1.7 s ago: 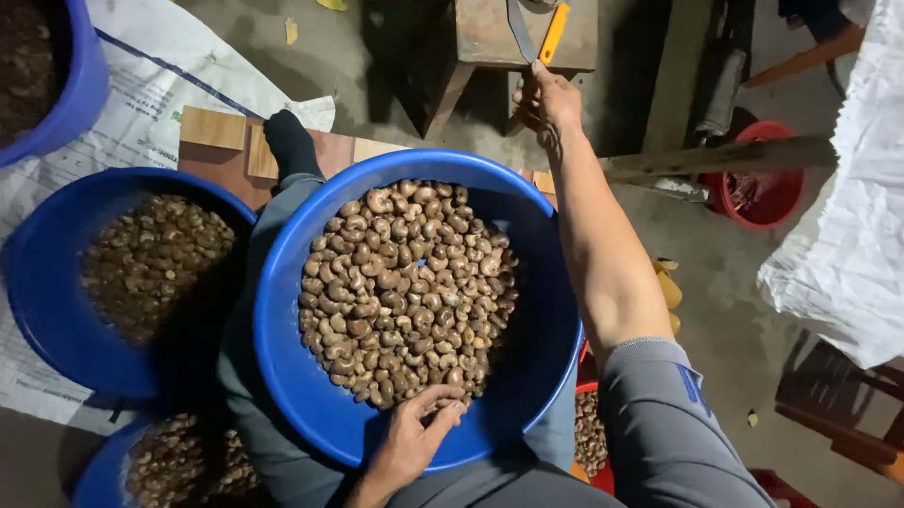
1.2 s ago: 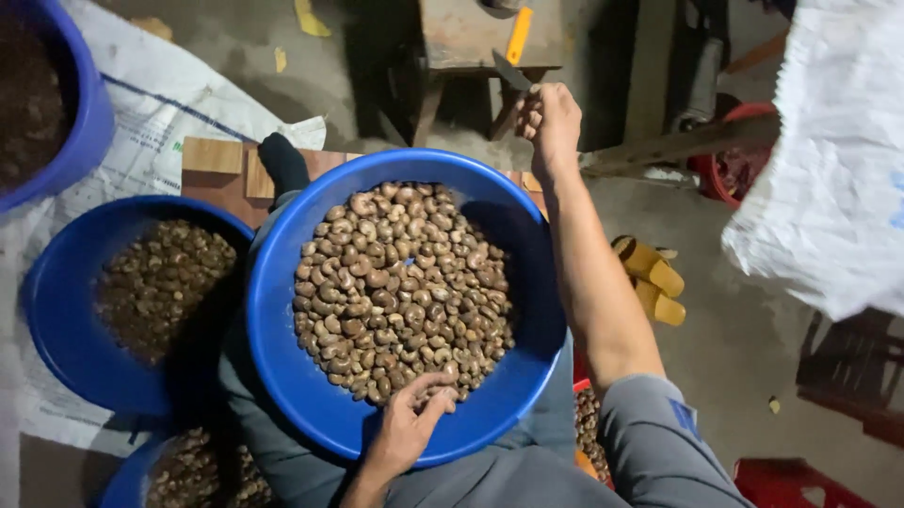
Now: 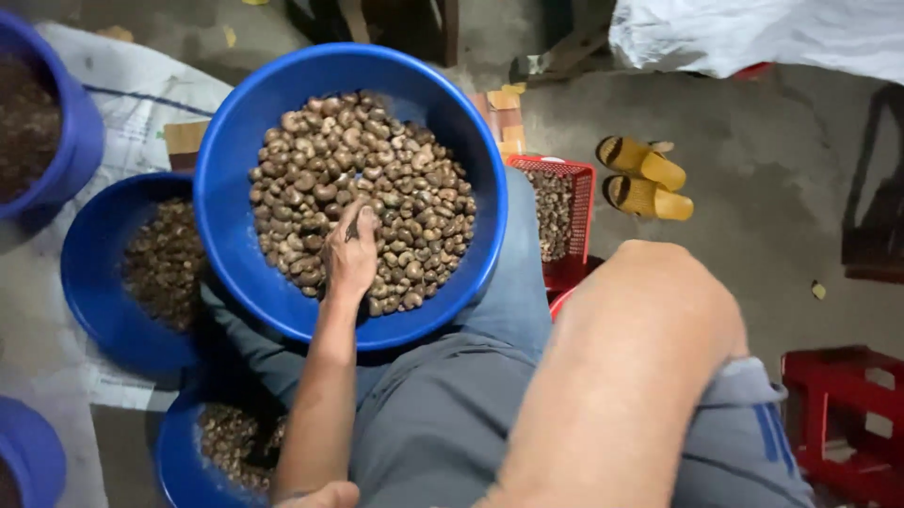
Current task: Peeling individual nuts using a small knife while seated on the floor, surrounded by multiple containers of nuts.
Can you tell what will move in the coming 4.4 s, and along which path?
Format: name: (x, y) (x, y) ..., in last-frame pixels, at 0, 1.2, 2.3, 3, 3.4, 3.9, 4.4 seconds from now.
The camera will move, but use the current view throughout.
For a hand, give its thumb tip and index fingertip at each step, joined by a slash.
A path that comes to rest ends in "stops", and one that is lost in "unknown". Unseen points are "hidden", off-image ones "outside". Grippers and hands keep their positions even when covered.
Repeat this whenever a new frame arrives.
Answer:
small gray-bladed knife: hidden (288, 212) (315, 222) (315, 222) (302, 226) stops
brown cashew nut: hidden hidden (355, 196) (355, 205) (338, 212) stops
left hand: (368, 212)/(368, 202) (303, 198)/(303, 189) (332, 211)/(338, 204) (339, 205)/(343, 196) (317, 207)/(325, 198) stops
right hand: (287, 394)/(302, 344) (340, 184)/(344, 149) (348, 224)/(360, 198) (350, 218)/(366, 195) (343, 212)/(344, 206) (344, 209)/(341, 197) (337, 221)/(344, 200)

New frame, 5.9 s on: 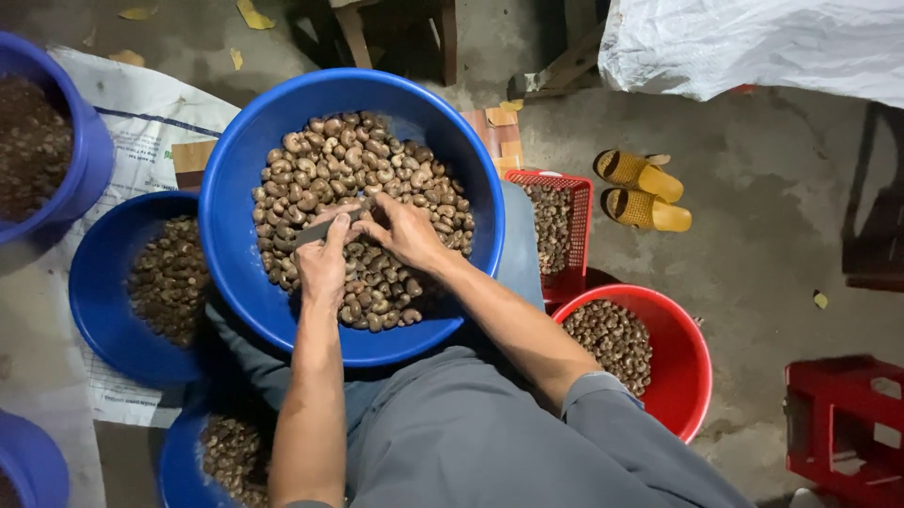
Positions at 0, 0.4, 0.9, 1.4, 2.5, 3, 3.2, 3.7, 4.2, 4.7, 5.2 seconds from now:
small gray-bladed knife: (323, 230) (305, 225) (311, 225) (265, 219) (297, 240) (293, 238) (295, 240) (300, 239) (307, 232) (316, 233) (299, 233)
brown cashew nut: hidden hidden hidden hidden (339, 215) (339, 217) (340, 218) (343, 213) (351, 207) (354, 209) (408, 193)
left hand: (342, 215)/(348, 206) (315, 212)/(328, 208) (321, 209)/(337, 202) (283, 203)/(290, 193) (316, 223)/(321, 210) (313, 219)/(315, 210) (316, 219)/(317, 209) (322, 223)/(328, 213) (330, 216)/(331, 207) (340, 219)/(343, 211) (321, 215)/(328, 205)
right hand: (361, 227)/(375, 214) (442, 211)/(442, 197) (596, 302)/(614, 321) (465, 188)/(458, 173) (349, 214)/(339, 204) (346, 223)/(340, 204) (350, 223)/(345, 204) (353, 221)/(356, 207) (347, 217)/(351, 197) (349, 224)/(355, 200) (394, 202)/(400, 180)

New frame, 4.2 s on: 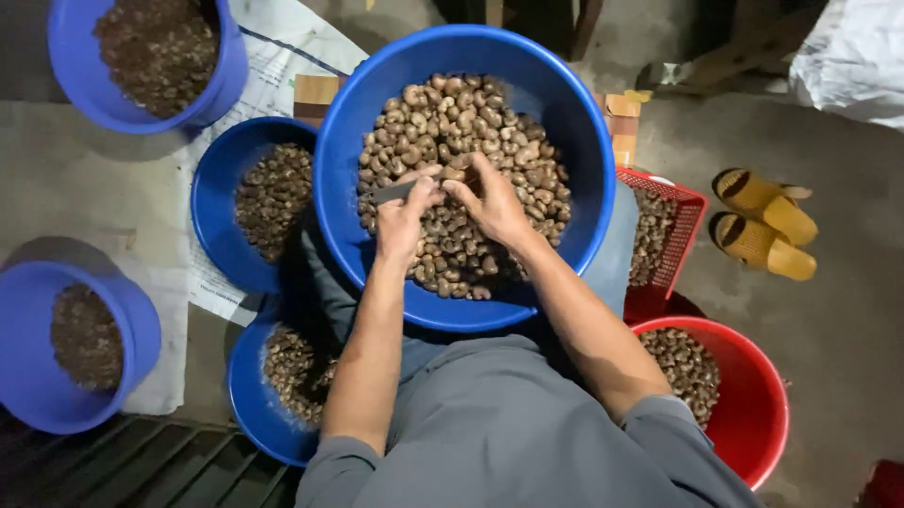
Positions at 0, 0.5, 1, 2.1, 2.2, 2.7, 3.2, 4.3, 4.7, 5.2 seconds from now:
brown cashew nut: (452, 175) (454, 178) (515, 174) hidden hidden hidden hidden hidden hidden hidden
brown cashew nut: hidden hidden hidden hidden hidden hidden (457, 184) (462, 185) (506, 173) hidden
left hand: (429, 178)/(432, 170) (439, 184)/(444, 177) (423, 176)/(432, 167) (432, 175)/(437, 169) (429, 176)/(434, 169) (428, 178)/(433, 174) (442, 182)/(444, 175) (445, 185)/(452, 175) (434, 180)/(441, 175) (438, 181)/(445, 174)
right hand: (446, 184)/(455, 164) (446, 191)/(457, 169) (498, 180)/(511, 160) (491, 198)/(483, 179) (475, 209)/(462, 188) (466, 220)/(455, 201) (461, 198)/(462, 169) (463, 191)/(461, 178) (502, 183)/(497, 161) (663, 214)/(678, 216)

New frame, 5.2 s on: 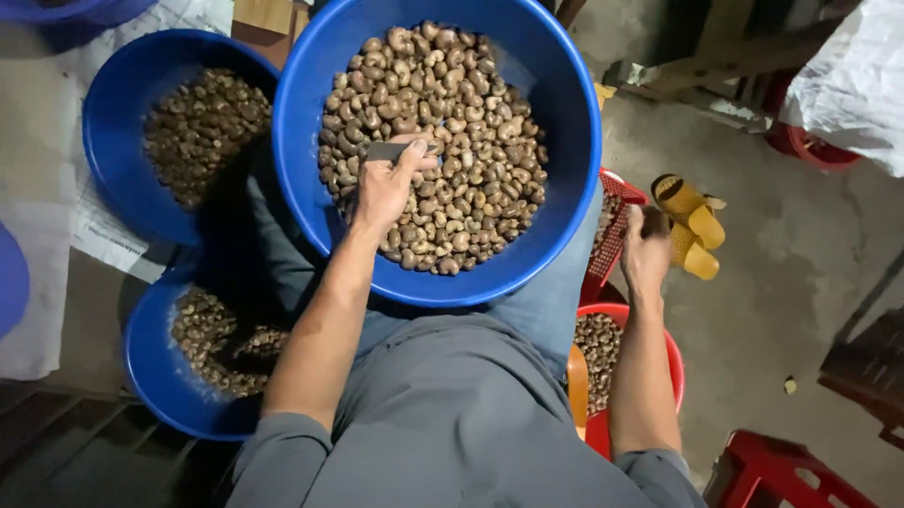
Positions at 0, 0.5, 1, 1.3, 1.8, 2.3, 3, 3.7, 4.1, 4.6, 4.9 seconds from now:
pale cashew nut: hidden hidden (433, 163) (431, 153) (444, 151) (441, 153) (444, 150) (450, 148) (450, 138) (482, 138) (643, 184)
right hand: (631, 208)/(641, 211) (473, 160)/(462, 148) (438, 170)/(434, 149) (440, 164)/(439, 150) (448, 160)/(446, 142) (446, 164)/(448, 146) (447, 163)/(452, 145) (455, 152)/(447, 153) (461, 142)/(451, 149) (491, 144)/(479, 140) (638, 192)/(637, 186)

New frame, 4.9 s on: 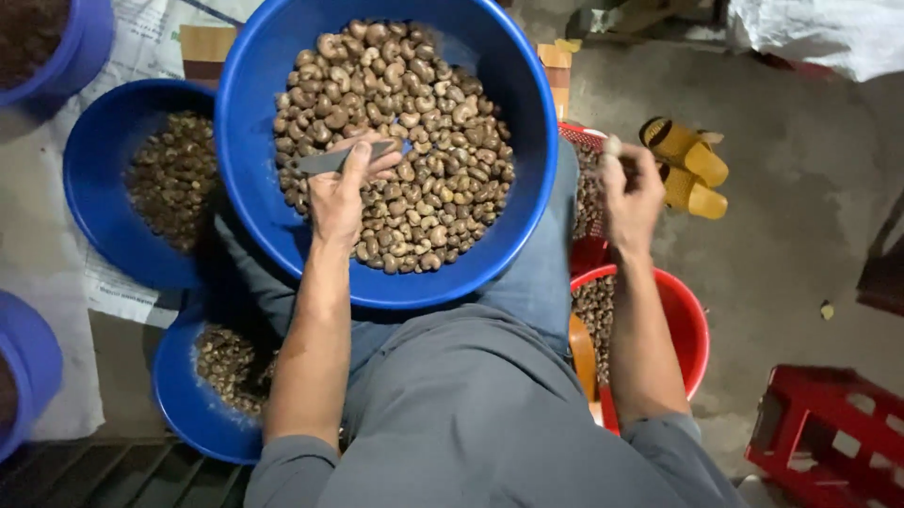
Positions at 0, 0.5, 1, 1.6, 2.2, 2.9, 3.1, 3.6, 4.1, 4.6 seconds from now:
small gray-bladed knife: (340, 159) (351, 165) (359, 162) (350, 168) (350, 170) (356, 173) (358, 174) (356, 173) (348, 176) (345, 169)
left hand: (360, 147)/(374, 137) (382, 156)/(390, 143) (385, 155)/(395, 146) (380, 156)/(387, 147) (380, 158)/(388, 146) (385, 164)/(394, 151) (392, 165)/(398, 153) (389, 164)/(395, 153) (379, 162)/(385, 149) (380, 157)/(385, 145)
right hand: (607, 156)/(608, 149) (490, 158)/(492, 142) (456, 169)/(454, 159) (399, 162)/(396, 137) (399, 163)/(396, 133) (395, 166)/(395, 134) (396, 167)/(398, 133) (401, 165)/(398, 137) (409, 157)/(400, 137) (401, 171)/(402, 141)

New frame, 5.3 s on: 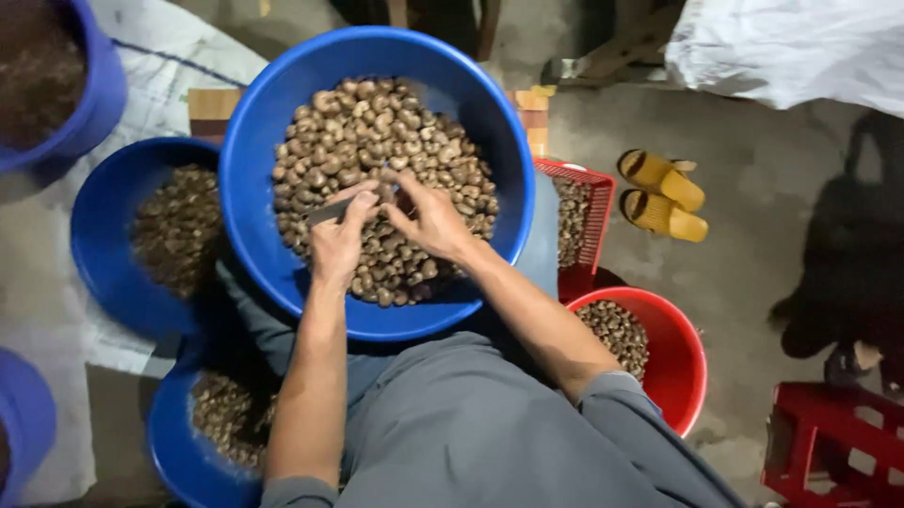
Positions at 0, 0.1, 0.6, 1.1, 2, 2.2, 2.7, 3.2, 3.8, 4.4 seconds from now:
right hand: (388, 211)/(383, 177) (384, 214)/(383, 178) (381, 214)/(385, 184) (383, 209)/(388, 201) (413, 180)/(407, 166) (560, 155)/(557, 143) (546, 179)/(537, 166) (398, 208)/(388, 202) (388, 203)/(387, 196) (395, 225)/(391, 209)

